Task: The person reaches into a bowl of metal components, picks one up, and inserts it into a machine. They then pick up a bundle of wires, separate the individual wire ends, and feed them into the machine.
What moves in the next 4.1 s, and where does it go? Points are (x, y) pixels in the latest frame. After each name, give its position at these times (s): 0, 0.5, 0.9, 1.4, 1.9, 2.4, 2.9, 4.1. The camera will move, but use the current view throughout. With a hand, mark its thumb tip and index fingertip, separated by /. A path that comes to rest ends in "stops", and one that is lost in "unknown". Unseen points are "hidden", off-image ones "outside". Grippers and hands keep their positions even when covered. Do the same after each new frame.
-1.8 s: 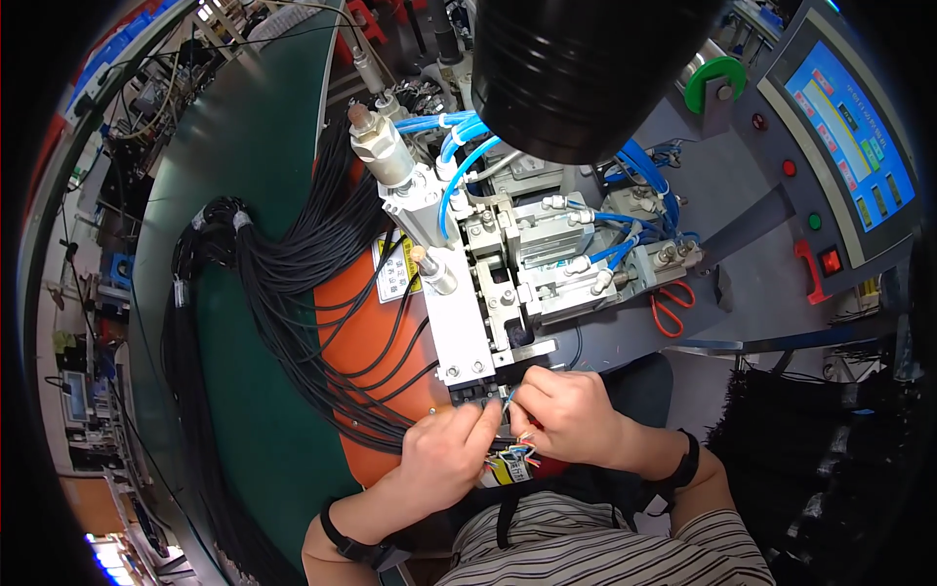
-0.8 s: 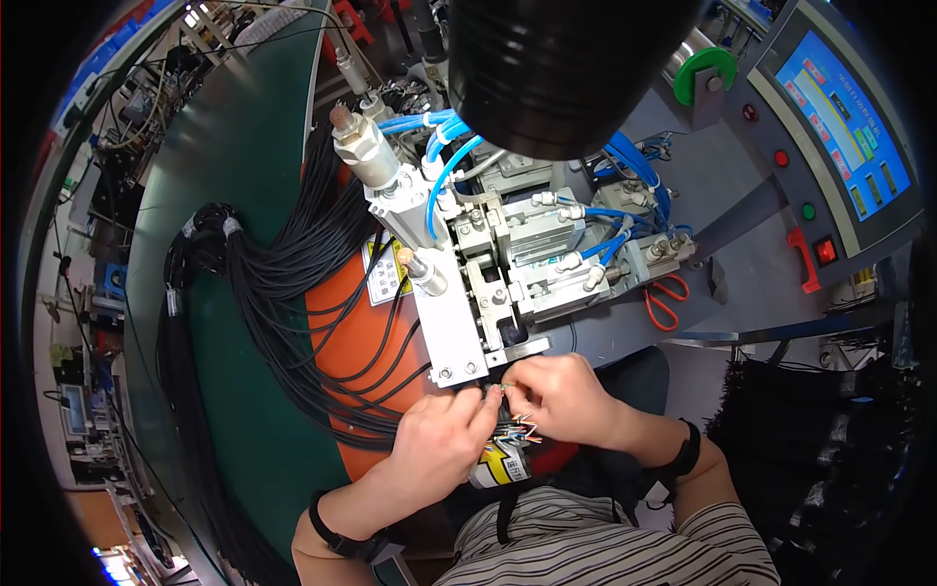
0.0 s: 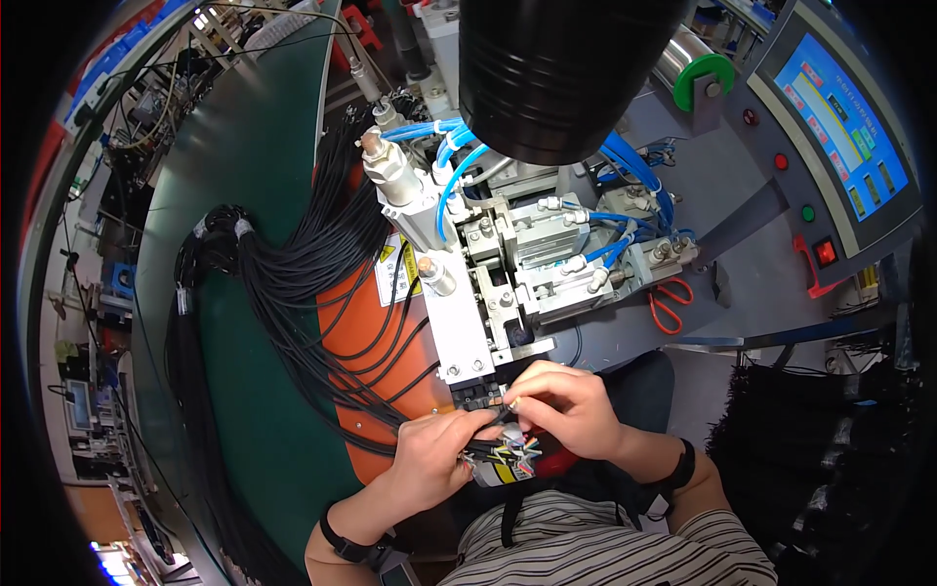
bunch of black cables with colored wire ends: (373, 410) (375, 410) (376, 412) (373, 402) (372, 417) (374, 417) (375, 418) (336, 399)
left hand: (478, 445)/(490, 406) (491, 450)/(493, 420) (493, 444)/(493, 420) (485, 455)/(484, 439) (480, 442)/(495, 405) (475, 441)/(496, 396) (472, 448)/(498, 399) (446, 425)/(458, 393)
right hand: (513, 413)/(501, 398) (499, 416)/(489, 399) (512, 416)/(492, 404) (513, 420)/(495, 421) (515, 405)/(523, 400) (515, 399)/(523, 393) (516, 398)/(518, 393) (523, 383)/(522, 375)

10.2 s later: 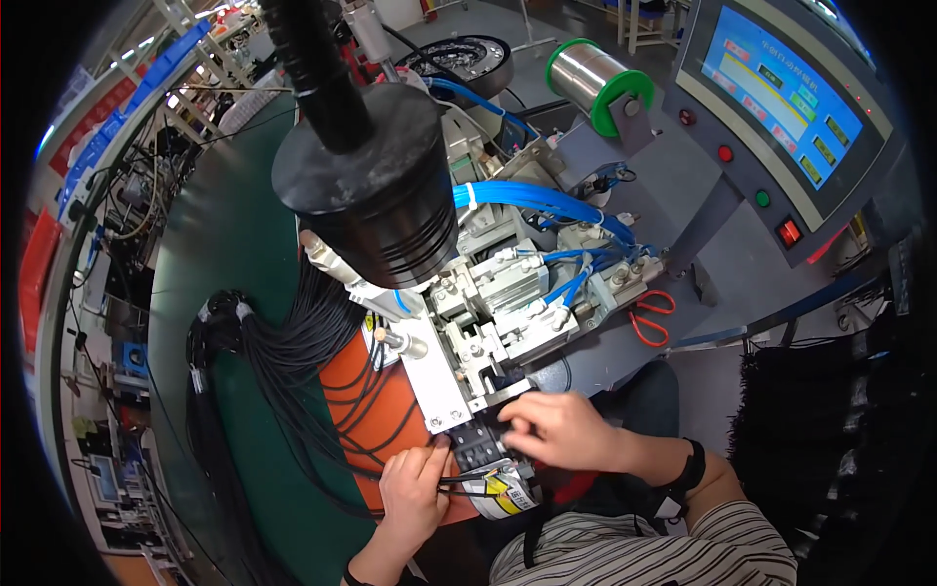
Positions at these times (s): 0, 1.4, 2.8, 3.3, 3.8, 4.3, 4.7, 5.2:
bunch of black cables with colored wire ends: (359, 469) (379, 459) (380, 465) (379, 466) (379, 467) (380, 466) (380, 465) (373, 459)
left hand: (443, 470)/(446, 448) (492, 468)/(482, 459) (482, 463)/(486, 435) (474, 474)/(486, 438) (472, 473)/(486, 435) (478, 475)/(491, 433) (483, 471)/(493, 430) (470, 467)/(483, 433)
right hand: (510, 437)/(509, 428) (492, 452)/(479, 430) (505, 432)/(518, 431) (509, 435)/(510, 428) (510, 431)/(510, 426) (508, 432)/(512, 426) (508, 424)/(508, 418) (506, 428)/(508, 417)

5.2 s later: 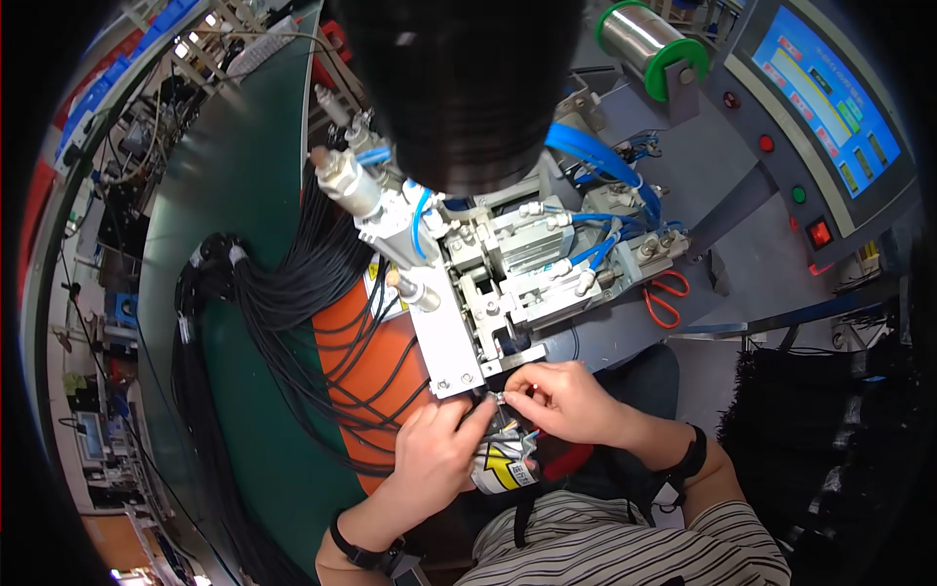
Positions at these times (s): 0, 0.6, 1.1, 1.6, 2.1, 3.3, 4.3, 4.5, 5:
left hand: (470, 441)/(487, 406) (473, 448)/(465, 436) (493, 430)/(486, 425) (495, 429)/(489, 430) (489, 442)/(494, 421) (483, 444)/(497, 402) (477, 435)/(466, 429) (484, 430)/(474, 426) (491, 433)/(483, 434)
right hand: (511, 401)/(513, 390) (503, 430)/(485, 412) (493, 420)/(484, 401) (507, 418)/(486, 410) (510, 411)/(516, 410) (511, 406)/(519, 397) (501, 416)/(484, 401) (506, 409)/(488, 404) (499, 421)/(480, 402)

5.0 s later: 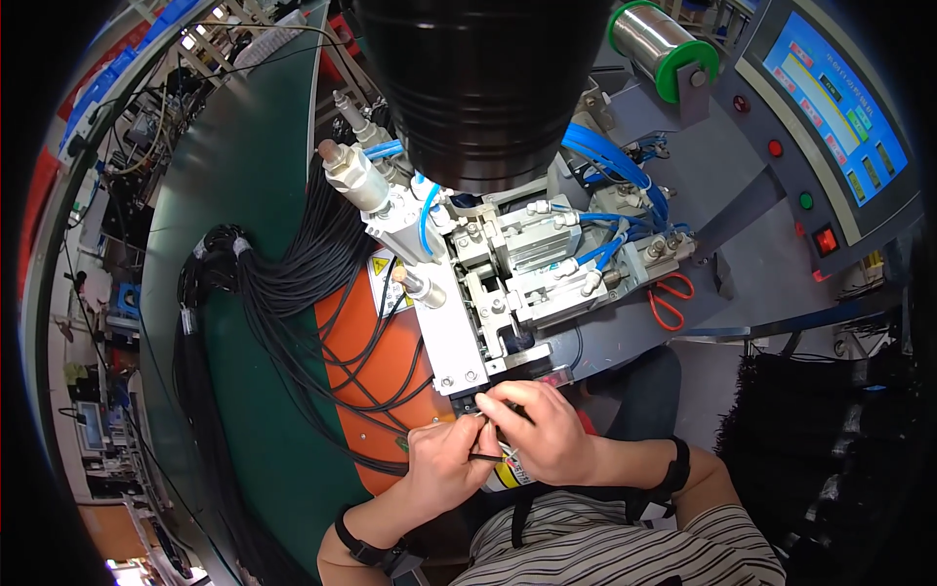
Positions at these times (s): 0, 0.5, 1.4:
left hand: (493, 429)/(486, 430) (498, 428)/(490, 428) (483, 434)/(492, 405)
right hand: (502, 418)/(484, 397) (510, 412)/(491, 405) (518, 402)/(527, 401)

